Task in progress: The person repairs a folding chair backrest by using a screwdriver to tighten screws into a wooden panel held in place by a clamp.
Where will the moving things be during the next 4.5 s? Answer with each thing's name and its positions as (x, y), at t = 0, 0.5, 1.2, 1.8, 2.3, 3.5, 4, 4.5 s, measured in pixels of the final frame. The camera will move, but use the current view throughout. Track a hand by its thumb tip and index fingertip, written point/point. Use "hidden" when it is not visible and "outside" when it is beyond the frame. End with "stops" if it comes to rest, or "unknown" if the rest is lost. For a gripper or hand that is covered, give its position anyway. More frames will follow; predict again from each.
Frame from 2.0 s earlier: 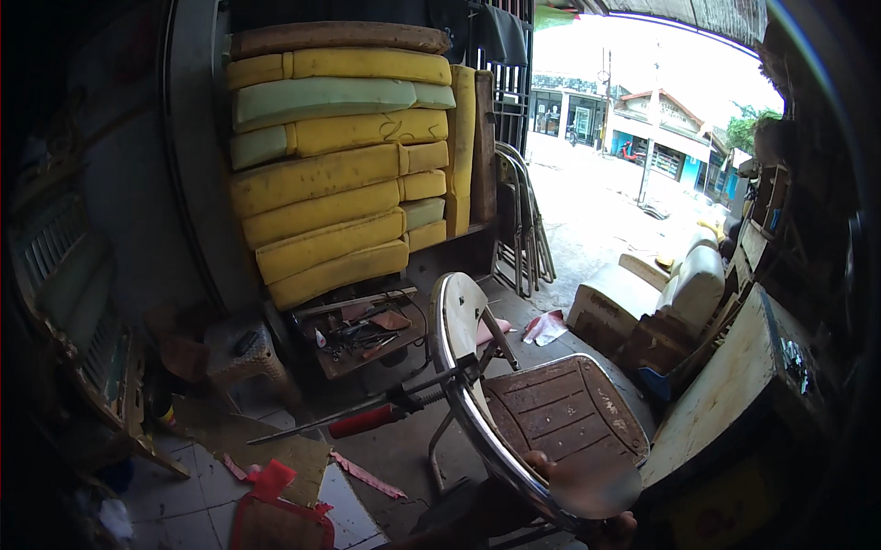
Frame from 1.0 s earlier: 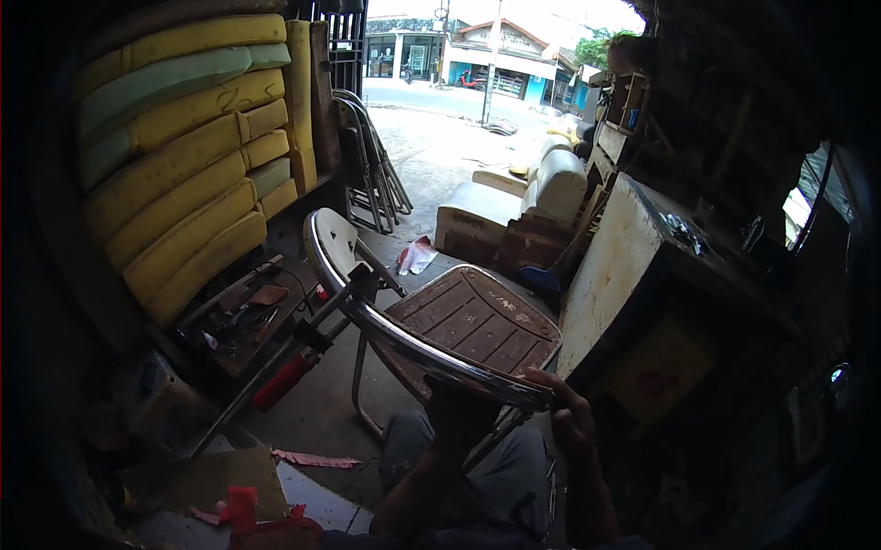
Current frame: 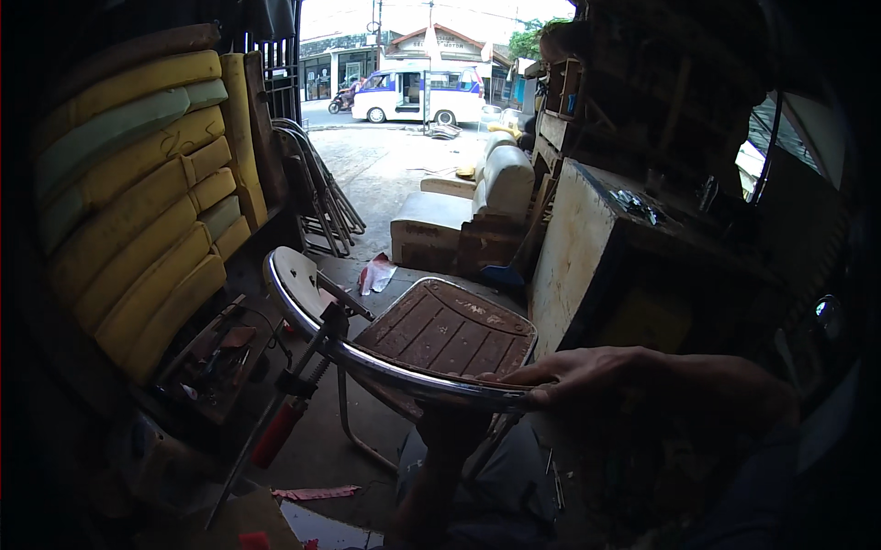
rusty metal folding chair: (427, 344) (420, 342) (428, 346) (428, 345) (440, 358) hidden hidden (537, 349)
orange-handled scissors: hidden hidden hidden hidden hidden (548, 493) (526, 500) (522, 501)
left hand: (481, 380)/(468, 387) (483, 394)/(471, 382) (483, 412)/(475, 395) (485, 415)/(475, 392) (427, 438)/(384, 409) unknown
right hand: (535, 396)/(504, 387) (514, 413)/(487, 380) (517, 430)/(495, 403) (516, 430)/(495, 389) (512, 422)/(494, 385) (583, 457)/(581, 456) (543, 503)/(543, 502) (531, 514)/(537, 510)

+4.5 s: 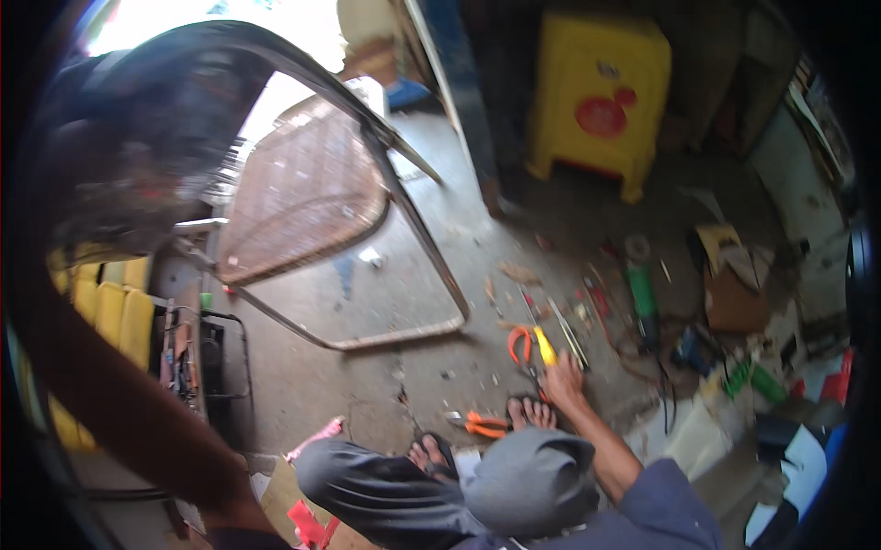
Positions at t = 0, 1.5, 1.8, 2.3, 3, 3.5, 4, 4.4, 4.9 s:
rusty metal folding chair: (303, 192) (327, 185) (329, 187) (308, 182) (315, 184) (312, 184) stops
orange-handled scissors: (530, 364) (243, 104) (218, 93) (101, 103) (106, 156) (503, 301) (611, 372) stops
yellow-handled screwdriver: (540, 335) (540, 335) (540, 335) (540, 335) (540, 335) (540, 335) (540, 335) (570, 332) (562, 386)
left hand: (124, 120)/(127, 70) (203, 79)/(183, 60) (192, 80)/(179, 61) (202, 70)/(202, 35) (175, 66)/(182, 11) (152, 119)/(150, 56) (330, 224)/(342, 181) (477, 352)/(480, 344) (524, 336)/(523, 330)
right hand: (545, 381)/(552, 372) (286, 148)/(308, 117) (279, 139)/(301, 99) (202, 159)/(227, 148) (225, 156)/(240, 128) (519, 324)/(520, 257) (572, 373)/(584, 351) (573, 355)/(579, 350) (567, 410)/(575, 397)

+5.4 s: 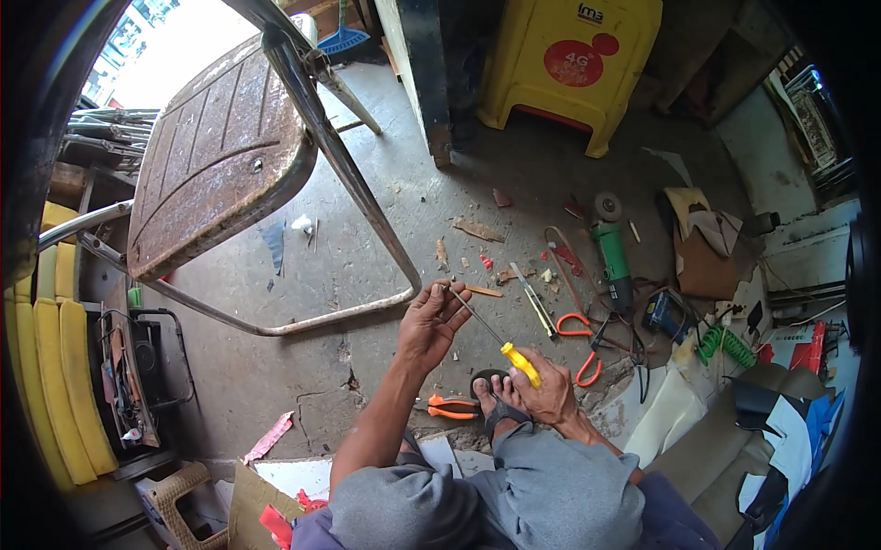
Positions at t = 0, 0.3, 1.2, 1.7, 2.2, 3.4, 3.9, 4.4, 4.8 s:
rusty metal folding chair: (220, 154) (220, 154) (220, 154) (173, 177) (173, 173) (189, 165) (222, 155) (253, 131) (236, 134)
yellow-handled screwdriver: (508, 351) (505, 356) (451, 325) (28, 244) hidden (57, 123) hidden hidden (52, 175)
small dark screw: (449, 287) (444, 290) (317, 158) hidden hidden hidden hidden hidden hidden
left hand: (438, 288)/(446, 282) (435, 290)/(445, 285) (289, 188)/(322, 152) unknown
right hand: (517, 371)/(519, 349) (514, 377)/(517, 353) (464, 347)/(468, 295) (221, 342)/(224, 85) (163, 360)/(180, 46) unknown

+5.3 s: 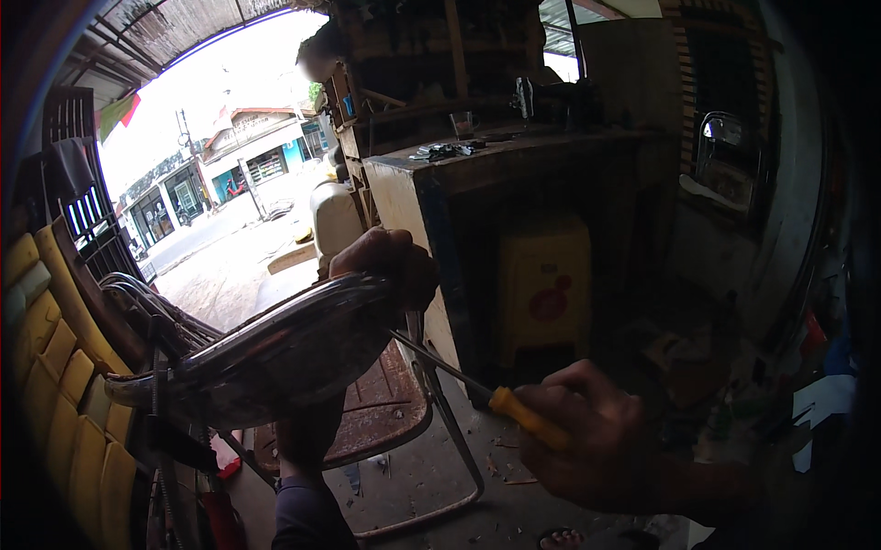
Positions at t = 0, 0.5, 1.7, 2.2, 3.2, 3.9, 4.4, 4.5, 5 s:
rusty metal folding chair: (351, 399) (366, 397) (364, 384) (265, 337) (338, 397) stops
yellow-handled screwdriver: (501, 400) (500, 413) (455, 386) (454, 365) (558, 490) stops
orange-handled pliers: hidden hidden hidden hidden outside (485, 518) (482, 529) stops
small dark screw: hidden hidden hidden hidden (476, 541) (459, 528) (451, 530) stops
left hand: (354, 221)/(398, 291) (359, 233)/(401, 295) (457, 283)/(472, 303) (472, 314)/(475, 317) (475, 545)/(473, 544) (460, 533)/(455, 530) stops
right hand: (531, 428)/(525, 381) (518, 444)/(519, 394) (506, 463)/(496, 437) (489, 452)/(483, 425) outside (496, 534)/(481, 522) (499, 546)/(469, 533) stops

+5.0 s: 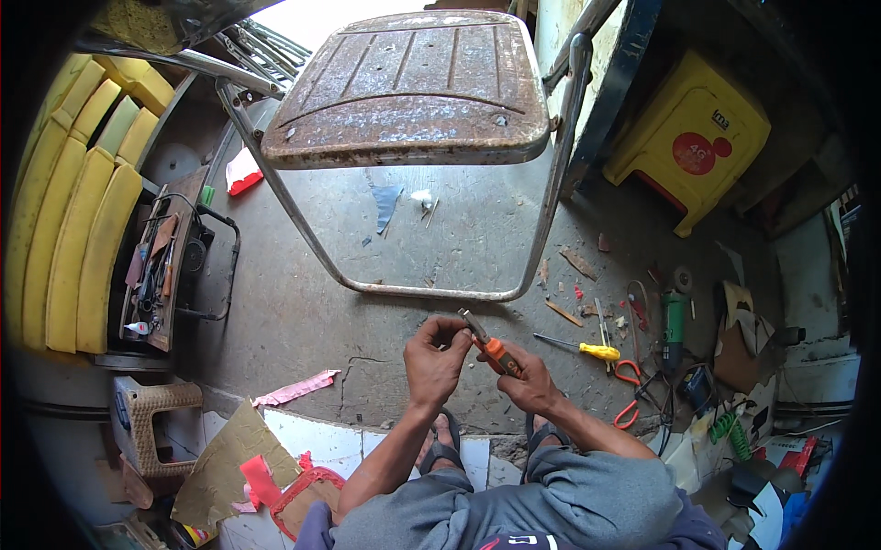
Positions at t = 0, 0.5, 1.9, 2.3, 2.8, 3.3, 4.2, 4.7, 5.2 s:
right hand: (503, 379)/(486, 347) (494, 377)/(484, 359) (486, 379)/(478, 341) (489, 379)/(480, 354) (496, 379)/(487, 339) (490, 382)/(482, 335) (487, 379)/(479, 357) (487, 380)/(480, 332) (486, 377)/(482, 328)

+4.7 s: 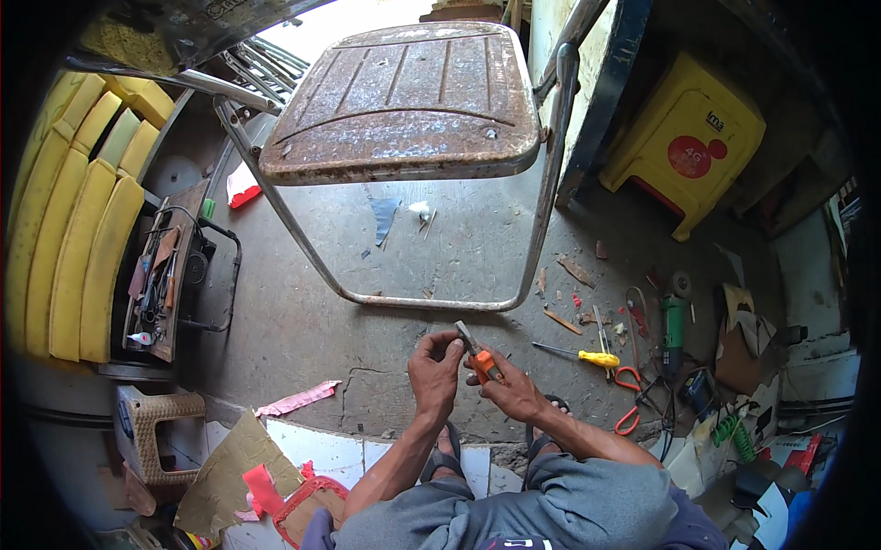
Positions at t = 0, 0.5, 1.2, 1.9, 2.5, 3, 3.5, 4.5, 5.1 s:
rusty metal folding chair: (403, 110) (403, 110) (403, 110) (403, 110) (403, 110) (403, 110) (416, 106) (407, 86) (406, 83)
yellow-handled screwdriver: (582, 356) (582, 356) (582, 356) (582, 356) (582, 356) (571, 351) (604, 364) (832, 266) (825, 152)
orange-handled pliers: (480, 359) (479, 358) (482, 354) (488, 360) (513, 403) (513, 403) hidden hidden hidden
left hand: (455, 340)/(455, 334) (455, 339)/(453, 333) (459, 342)/(461, 337) (443, 338)/(444, 334) (404, 289)/(402, 280) outside outside outside outside
right hand: (485, 389)/(477, 342) (483, 387)/(479, 338) (483, 381)/(481, 341) (491, 386)/(484, 349) (513, 380)/(512, 356) (560, 369)/(571, 346) (611, 350)/(613, 341) (754, 352)/(802, 229) (772, 262)/(789, 147)

